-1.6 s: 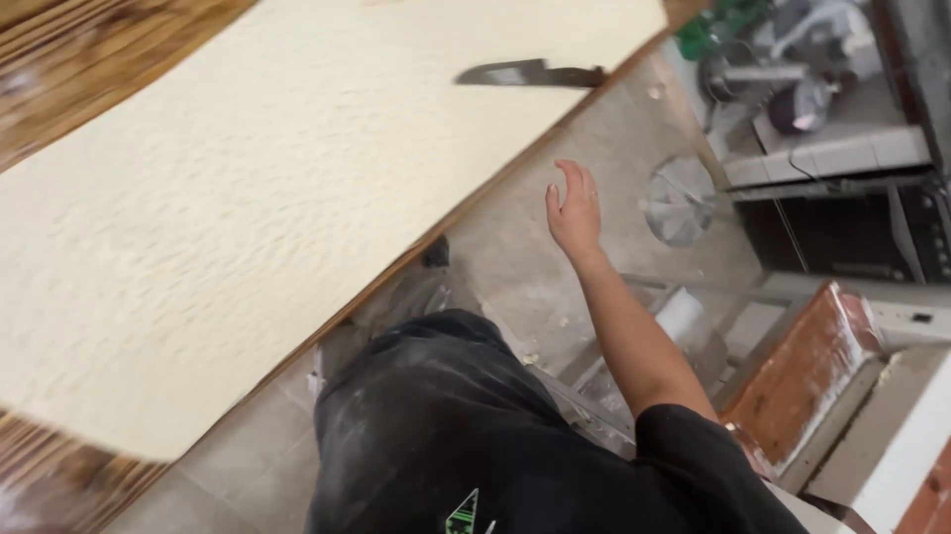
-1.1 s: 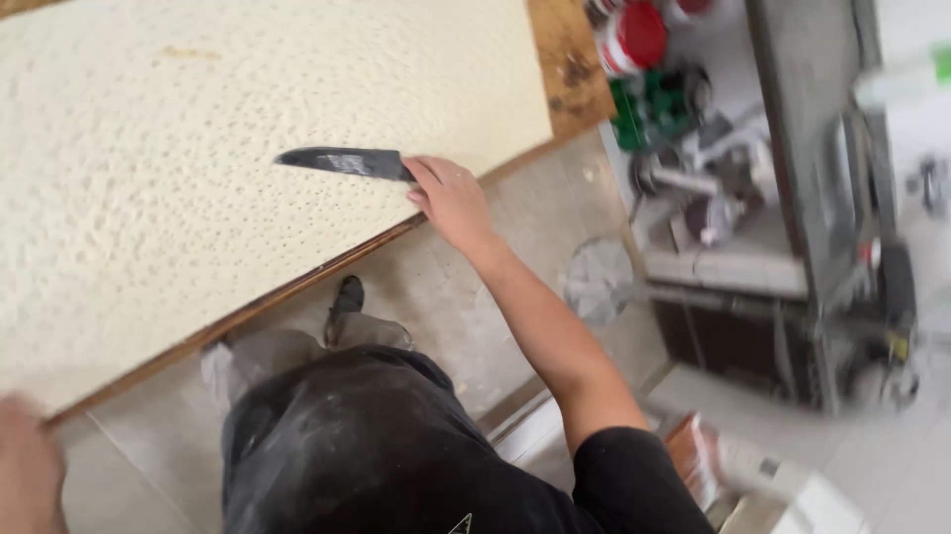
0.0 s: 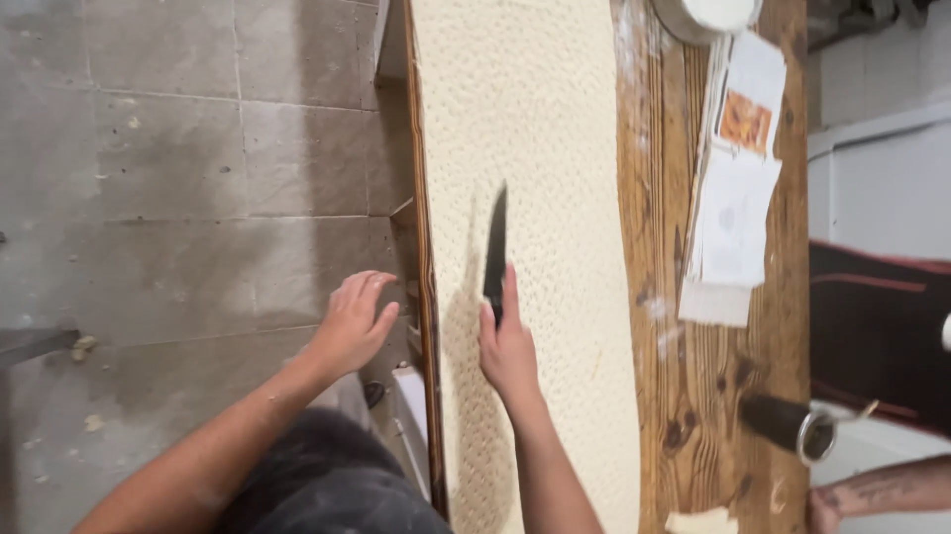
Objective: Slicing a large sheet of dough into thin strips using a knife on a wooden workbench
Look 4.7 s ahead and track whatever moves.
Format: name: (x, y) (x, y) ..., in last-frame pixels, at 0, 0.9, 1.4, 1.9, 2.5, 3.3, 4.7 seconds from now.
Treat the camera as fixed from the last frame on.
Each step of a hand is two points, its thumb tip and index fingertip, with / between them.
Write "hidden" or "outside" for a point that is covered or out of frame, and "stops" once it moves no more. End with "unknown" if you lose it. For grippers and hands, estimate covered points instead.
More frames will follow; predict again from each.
black-handled kitchen knife: (495, 260) (430, 1) (443, 100) (454, 209) (465, 340) (476, 525) outside
left hand: (395, 307)/(396, 279) (429, 12)/outside (435, 40)/outside unknown
right hand: (476, 305)/(504, 261) (420, 55)/(439, 0) (439, 161)/(451, 108) (452, 264)/(466, 216) (464, 397)/(476, 349) outside/(486, 531) outside

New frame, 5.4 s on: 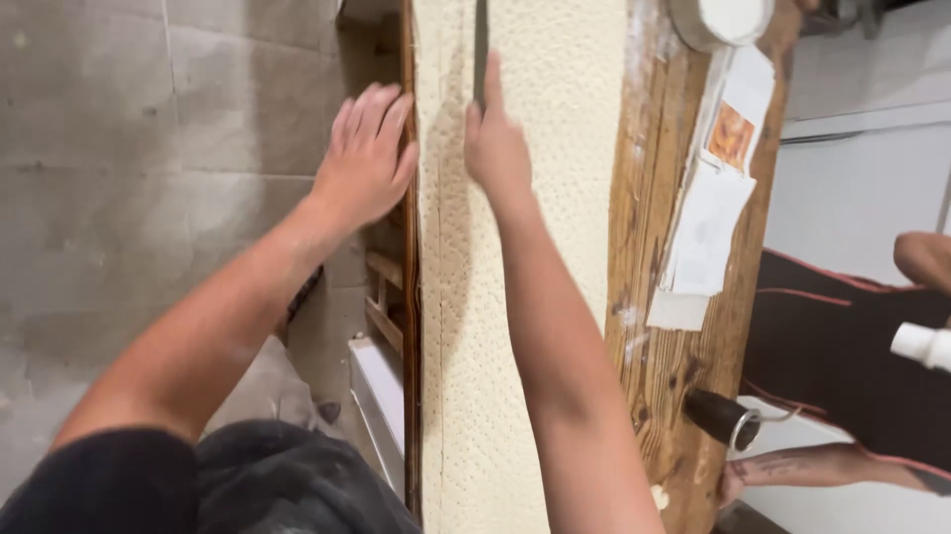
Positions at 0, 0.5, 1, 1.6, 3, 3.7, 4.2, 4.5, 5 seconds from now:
black-handled kitchen knife: (480, 62) outside (476, 206) (476, 386) outside outside outside outside (538, 529)
left hand: (413, 157)/(407, 109) (462, 11)/outside (470, 78)/(476, 14) (463, 288)/(480, 245) outside outside outside outside/(409, 520) (354, 310)/(352, 270)
right hand: (470, 115)/(500, 64) (453, 66)/outside (473, 265)/(491, 215) (476, 444)/(488, 395) outside outside outside outside outside

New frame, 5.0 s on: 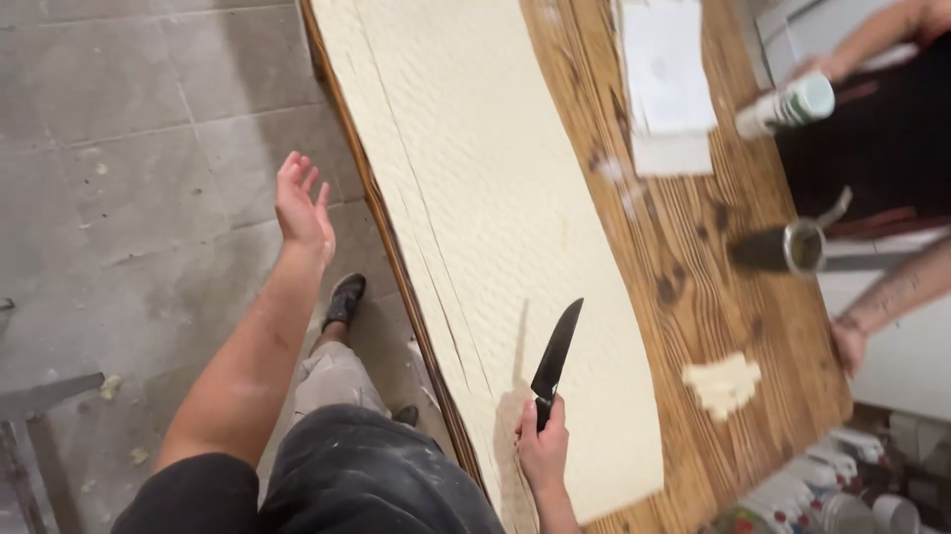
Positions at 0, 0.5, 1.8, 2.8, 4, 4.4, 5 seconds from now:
black-handled kitchen knife: (553, 365) (391, 8) outside (436, 175) (539, 453) (568, 520) outside
left hand: (294, 171)/(297, 156) outside outside (397, 63)/(395, 25) (478, 285)/(474, 245) (524, 401)/(525, 359) (545, 478)/(559, 438)
right hand: (530, 402)/(530, 401) (391, 42)/(411, 13) (370, 28)/outside (444, 218)/(448, 181) (555, 505)/(551, 452) outside/(579, 533) outside

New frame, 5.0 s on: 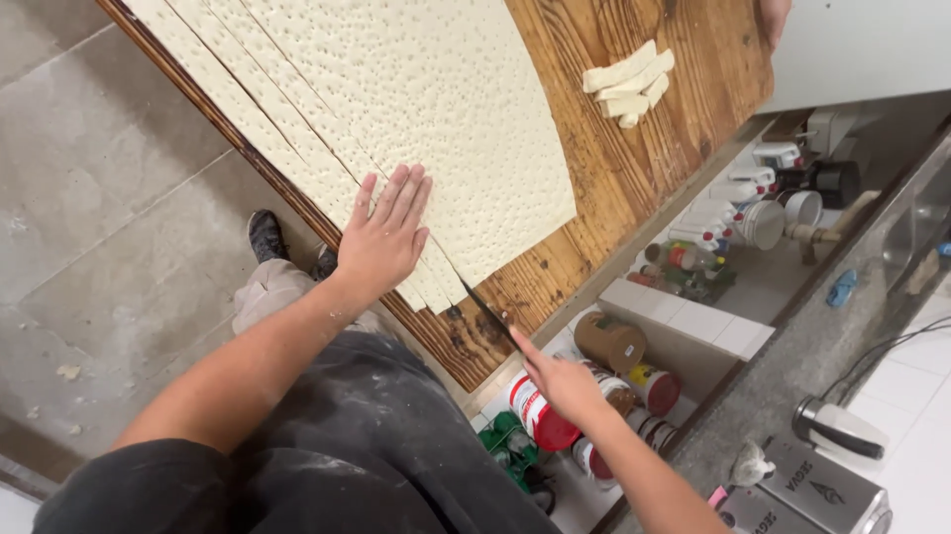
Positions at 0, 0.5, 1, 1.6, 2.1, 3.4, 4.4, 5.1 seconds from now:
black-handled kitchen knife: (495, 317) (459, 229) outside outside outside outside (405, 175) (468, 267)
left hand: (427, 233)/(430, 182) (287, 157)/(274, 95) outside outside outside outside outside (374, 130)/(357, 72)
right hand: (525, 368)/(511, 332) (462, 277)/(474, 236) outside outside outside outside (435, 225)/(421, 171) (489, 317)/(484, 277)

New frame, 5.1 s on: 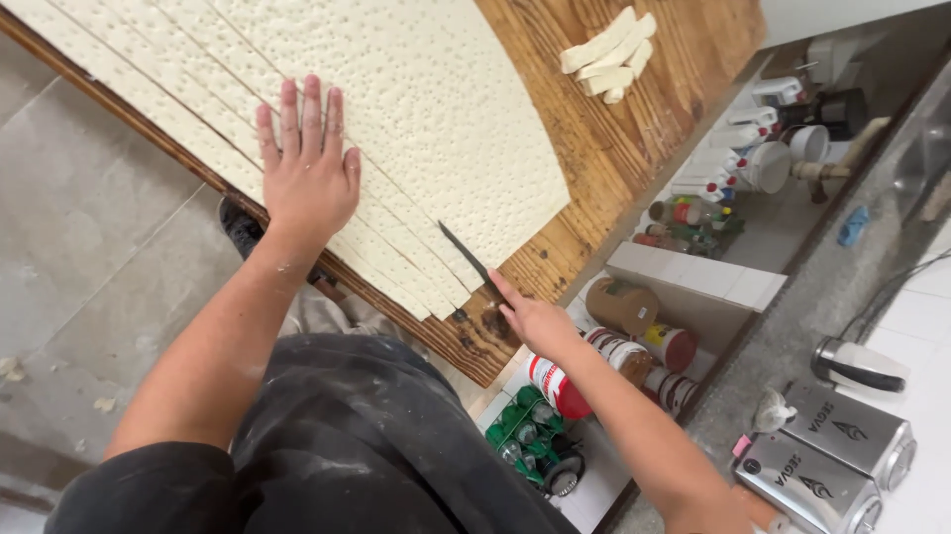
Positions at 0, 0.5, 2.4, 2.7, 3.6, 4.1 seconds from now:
black-handled kitchen knife: (477, 266) (499, 238) outside outside outside (411, 149)
left hand: (362, 146)/(336, 89) (308, 101)/(283, 47) outside unknown
right hand: (504, 313)/(494, 273) (509, 286)/(512, 243) outside outside (281, 27)/outside (454, 208)/(430, 156)

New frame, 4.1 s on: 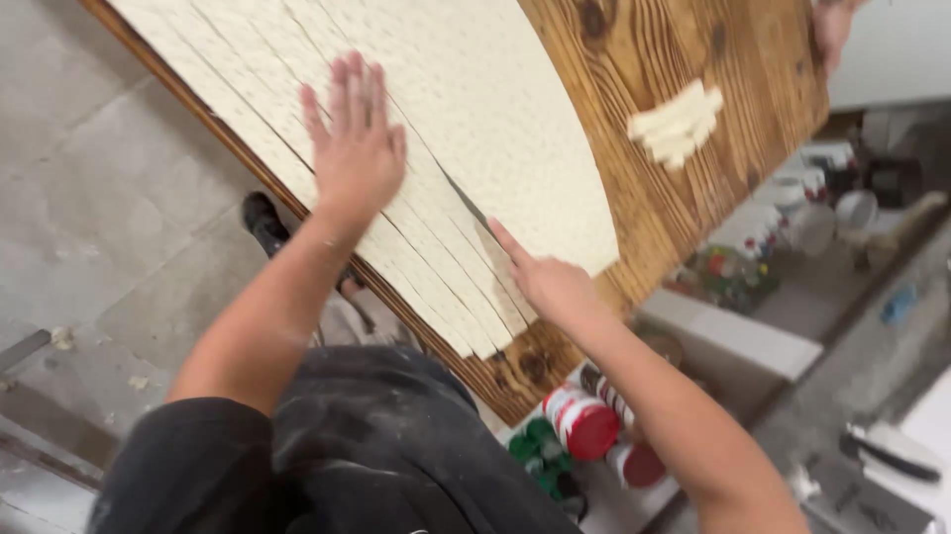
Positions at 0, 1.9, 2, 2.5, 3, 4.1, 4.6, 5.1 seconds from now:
black-handled kitchen knife: (480, 217) hidden hidden outside outside (439, 121) (539, 262) (561, 328)
right hand: (513, 277)/(497, 225) outside outside outside outside (477, 178)/(458, 123) (573, 313)/(554, 267) (588, 375)/(581, 338)

